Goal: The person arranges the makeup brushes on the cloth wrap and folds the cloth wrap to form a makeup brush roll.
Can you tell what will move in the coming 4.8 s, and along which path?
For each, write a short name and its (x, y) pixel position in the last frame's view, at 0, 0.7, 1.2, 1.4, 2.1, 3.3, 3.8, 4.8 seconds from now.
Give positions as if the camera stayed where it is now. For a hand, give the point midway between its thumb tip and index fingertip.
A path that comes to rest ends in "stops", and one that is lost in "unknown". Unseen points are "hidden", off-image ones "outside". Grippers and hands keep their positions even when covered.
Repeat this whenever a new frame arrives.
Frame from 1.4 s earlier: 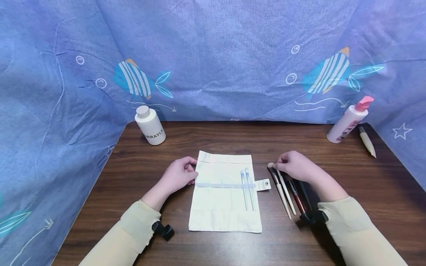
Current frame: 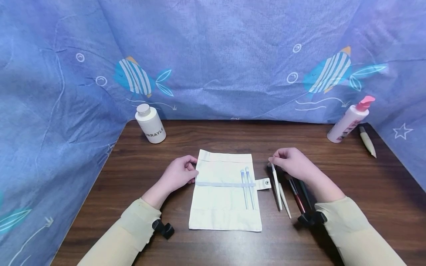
thin white-handled makeup brush: (276, 183) (272, 182) (269, 182) (267, 181) (258, 177) (253, 178) (249, 176) (249, 163)
right hand: (274, 163) (271, 163) (268, 162) (267, 162) (258, 157) (253, 157) (252, 156) (258, 145)

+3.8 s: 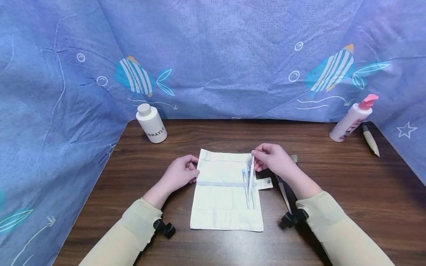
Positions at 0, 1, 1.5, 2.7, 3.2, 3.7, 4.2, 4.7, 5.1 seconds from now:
thin white-handled makeup brush: (251, 175) (250, 162) (247, 164) (239, 177) (238, 178) (237, 183) (238, 187) stops
right hand: (253, 155) (259, 145) (254, 148) (245, 160) (242, 161) (240, 163) (238, 167) (238, 169) (238, 172)

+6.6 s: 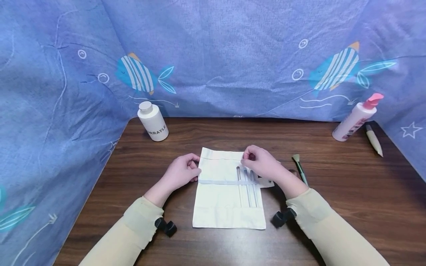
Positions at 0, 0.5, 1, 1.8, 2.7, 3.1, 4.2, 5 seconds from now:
green makeup brush: (304, 179) (304, 179) (304, 179) (304, 179) (306, 180) (305, 178) (299, 170) (290, 169)
right hand: (245, 162) (258, 156) (279, 157) (298, 162) (298, 169) (298, 169) (292, 156) (285, 153)

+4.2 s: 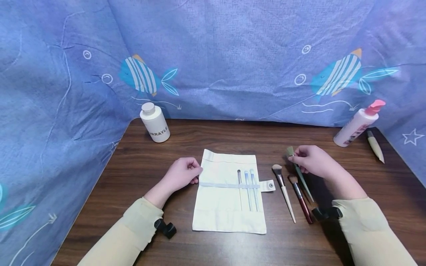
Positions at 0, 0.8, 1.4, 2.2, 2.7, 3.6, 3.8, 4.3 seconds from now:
green makeup brush: (301, 175) (293, 173) (282, 171) (264, 170) (257, 172) (250, 168) (249, 167) (247, 164)
right hand: (294, 161) (287, 158) (276, 154) (262, 156) (255, 156) (251, 153) stops

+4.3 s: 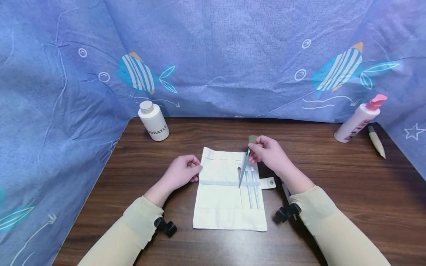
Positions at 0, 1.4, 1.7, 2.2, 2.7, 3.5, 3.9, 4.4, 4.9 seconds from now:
green makeup brush: (246, 163) (240, 164) (239, 167) (237, 171) (234, 177) (234, 184) (233, 186) (233, 189) (233, 191)
right hand: (251, 147) (247, 150) (246, 152) (243, 156) (240, 160) (236, 166) (235, 169) (234, 172) (234, 175)

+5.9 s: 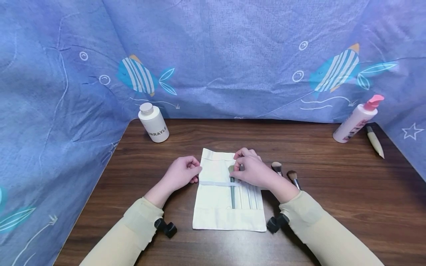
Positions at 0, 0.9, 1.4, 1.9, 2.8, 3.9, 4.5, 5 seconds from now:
right hand: (234, 176) (237, 169) (238, 168) (239, 166) (244, 158) (263, 157) (274, 157) (282, 159)

